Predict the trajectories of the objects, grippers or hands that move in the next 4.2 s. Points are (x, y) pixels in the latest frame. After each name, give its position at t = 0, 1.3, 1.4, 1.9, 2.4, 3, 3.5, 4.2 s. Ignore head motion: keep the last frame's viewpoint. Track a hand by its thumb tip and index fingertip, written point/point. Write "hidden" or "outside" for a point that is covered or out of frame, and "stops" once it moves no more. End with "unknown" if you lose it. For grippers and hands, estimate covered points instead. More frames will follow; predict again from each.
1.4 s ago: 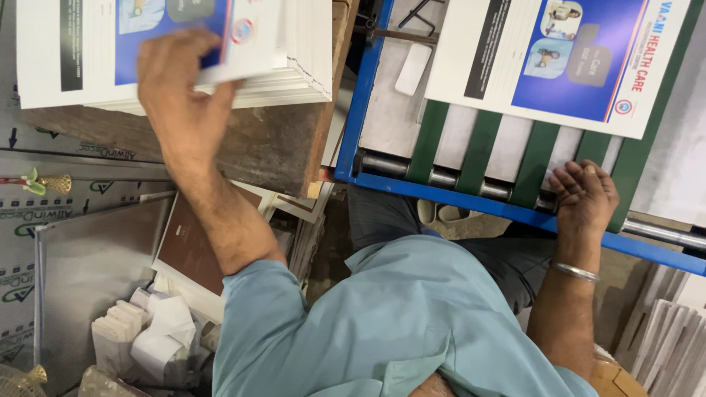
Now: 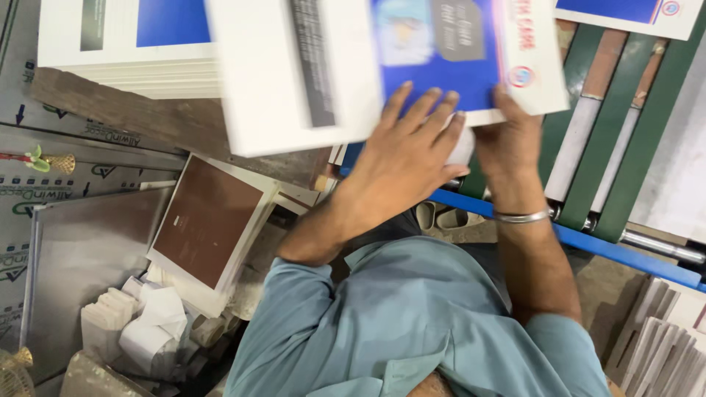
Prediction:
printed health care sheet: (388, 64) (574, 97) (580, 90) (582, 73) (600, 39) (600, 39) hidden hidden
printed health care sheet: (127, 29) (171, 16) (172, 14) (172, 13) (122, 13) (442, 65) (564, 80) (560, 105)
printed health care sheet: hidden hidden hidden hidden (252, 12) (252, 12) (222, 20) (173, 33)
left hand: (458, 172)/(454, 115) (283, 46)/(262, 24) (284, 47)/(263, 23) (289, 50)/(264, 18) (230, 12)/outside (411, 130)/(391, 63) unknown
right hand: (499, 89)/(508, 61) (604, 177)/(618, 169) (608, 165)/(621, 156) (605, 146)/(595, 144) (569, 129)/(557, 122) (555, 86)/(571, 58) (637, 151)/(650, 139) (621, 187)/(639, 183)

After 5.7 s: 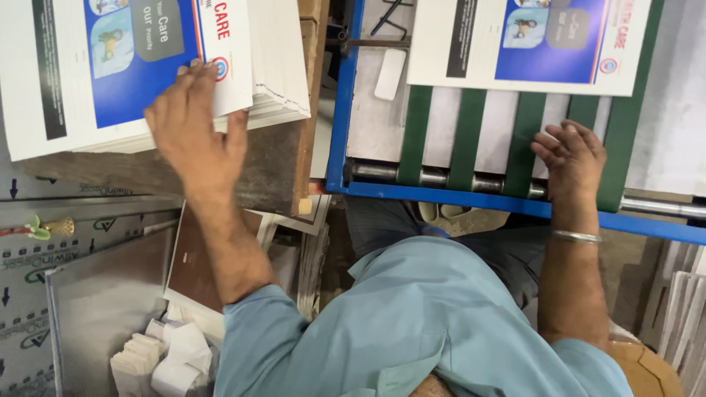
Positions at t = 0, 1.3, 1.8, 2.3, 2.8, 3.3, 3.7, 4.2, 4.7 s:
printed health care sheet: (124, 64) (435, 60) (525, 81) (507, 95) (529, 63) (568, 21) (568, 21) (568, 21) hidden
printed health care sheet: hidden (128, 48) (128, 78) (117, 95) (123, 57) (125, 19) (95, 10) (305, 51) (518, 55)
printed health care sheet: hidden hidden hidden hidden hidden hidden (196, 23) (196, 23) (120, 24)
left hand: (237, 104)/(207, 67) (283, 124)/(237, 78) (235, 103)/(211, 80) (240, 110)/(202, 85) (239, 112)/(209, 85) (204, 111)/(184, 80) (143, 81)/(140, 68) (400, 167)/(386, 109) (218, 104)/(205, 74)
right hand: (572, 126)/(566, 121) (563, 78)/(570, 63) (618, 145)/(632, 133) (604, 171)/(611, 159) (588, 123)/(588, 116) (562, 153)/(555, 148) (533, 131)/(525, 124) (403, 113)/(396, 94) (580, 96)/(599, 78)

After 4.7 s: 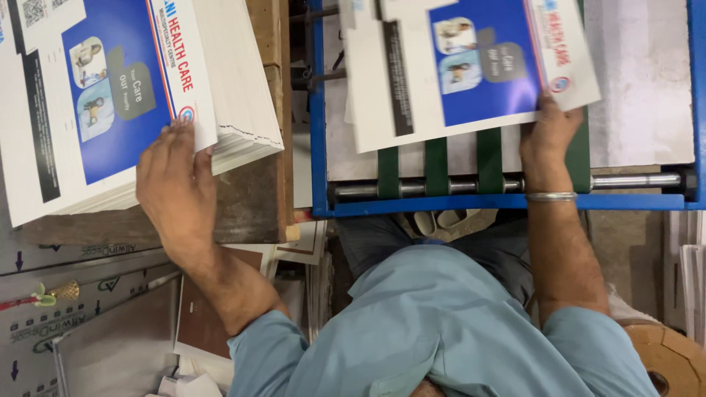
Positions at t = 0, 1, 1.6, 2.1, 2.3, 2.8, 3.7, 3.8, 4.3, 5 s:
printed health care sheet: (469, 64) (469, 98) (479, 60) (482, 32) (482, 32) (482, 32) hidden hidden hidden hidden
printed health care sheet: (105, 94) (100, 137) (95, 89) (96, 88) (110, 77) (181, 72) (492, 80) (489, 82) (470, 90) (469, 50)
printed health care sheet: hidden hidden hidden hidden hidden (55, 141) (107, 141) (101, 150) (75, 129) (77, 107)
left hand: (200, 150)/(185, 126) (204, 153)/(177, 131) (197, 147)/(170, 126) (202, 150)/(171, 131) (194, 157)/(170, 131) (281, 158)/(272, 124) (219, 143)/(196, 110) (224, 146)/(192, 115) (208, 158)/(181, 128) (203, 150)/(187, 128)
right hand: (542, 90)/(556, 71) (550, 160)/(564, 147) (531, 110)/(527, 108) (515, 145)/(507, 142) (497, 144)/(488, 140) (365, 143)/(349, 119) (573, 123)/(590, 118) (577, 127)/(593, 122) (561, 171)/(576, 158) (552, 103)/(558, 95)

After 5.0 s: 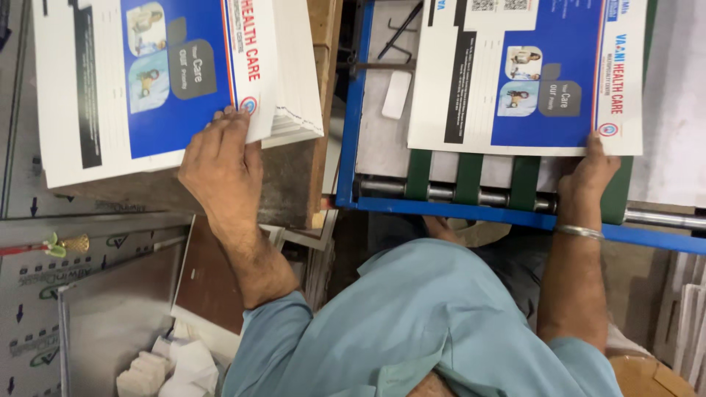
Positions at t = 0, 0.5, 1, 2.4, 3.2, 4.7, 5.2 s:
printed health care sheet: (529, 73) (556, 35) (556, 35) hidden hidden hidden hidden
printed health care sheet: (154, 83) (190, 17) (190, 28) (480, 62) (526, 89) (537, 34) hidden
printed health care sheet: hidden hidden hidden hidden (151, 122) (353, 125) (502, 77)
left hand: (252, 137)/(243, 114) (261, 127)/(244, 102) (247, 113)/(235, 92) unknown
right hand: (595, 135)/(601, 127) (559, 177)/(554, 172) (530, 193)/(522, 188) (578, 99)/(584, 87) (602, 150)/(616, 143) (488, 104)/(507, 65) (615, 120)/(624, 107)

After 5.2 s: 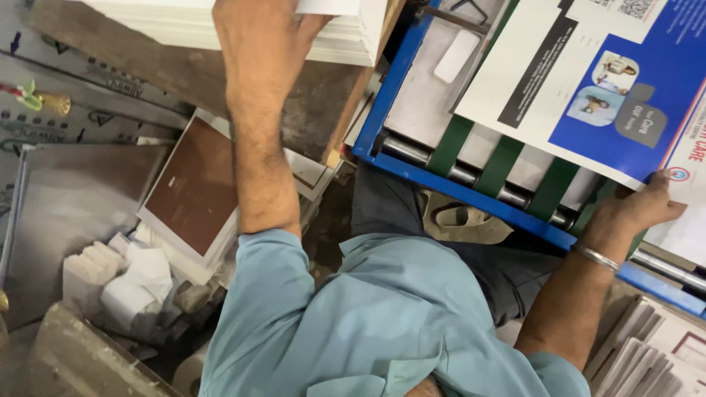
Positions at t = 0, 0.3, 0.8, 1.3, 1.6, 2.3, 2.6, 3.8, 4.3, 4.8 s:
printed health care sheet: (596, 83) (604, 96) (593, 131) (608, 116) (617, 104) (634, 71) (634, 71) hidden hidden hidden
printed health care sheet: (193, 6) outside outside outside outside outside outside (637, 118) (650, 141) (648, 118)
left hand: (330, 10)/outside outside outside outside (333, 5)/outside outside (361, 30)/outside (330, 19)/outside (324, 6)/outside (326, 9)/outside
right hand: (667, 168)/(680, 158) (660, 179)/(674, 176) (621, 234)/(641, 226) (636, 198)/(654, 187) (635, 172)/(638, 161) (607, 173)/(596, 166) (561, 138)/(546, 115) (665, 204)/(681, 201) (628, 244)/(646, 231) (653, 197)/(667, 191)

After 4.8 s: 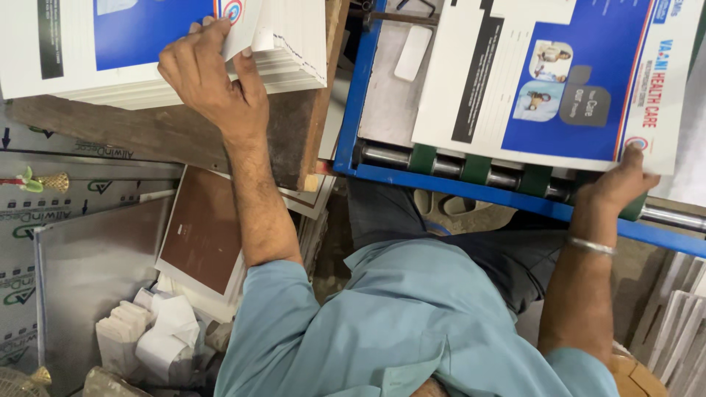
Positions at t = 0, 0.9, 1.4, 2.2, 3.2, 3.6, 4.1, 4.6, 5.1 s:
printed health care sheet: (554, 79) (568, 26) (568, 26) hidden hidden hidden hidden hidden hidden
printed health care sheet: (127, 42) (110, 37) (314, 67) (553, 64) (544, 84) (551, 67) (557, 14) stops
printed health care sheet: hidden hidden (61, 44) (132, 44) (130, 38) (127, 39) (137, 32) (68, 35) (363, 62)
left hand: (245, 46)/(227, 22) (197, 33)/(182, 6) (426, 144)/(424, 87) (250, 56)/(229, 18) (250, 48)/(224, 13) (251, 48)/(225, 13) (269, 54)/(226, 10) (136, 7)/outside (390, 151)/(373, 87)
right hand: (633, 142)/(647, 131) (594, 126)/(585, 121) (481, 78)/(471, 52) (656, 130)/(671, 117) (623, 168)/(639, 155) (624, 128)/(635, 112) (614, 136)/(607, 131) (565, 95)/(554, 84) (528, 54)/(541, 9)

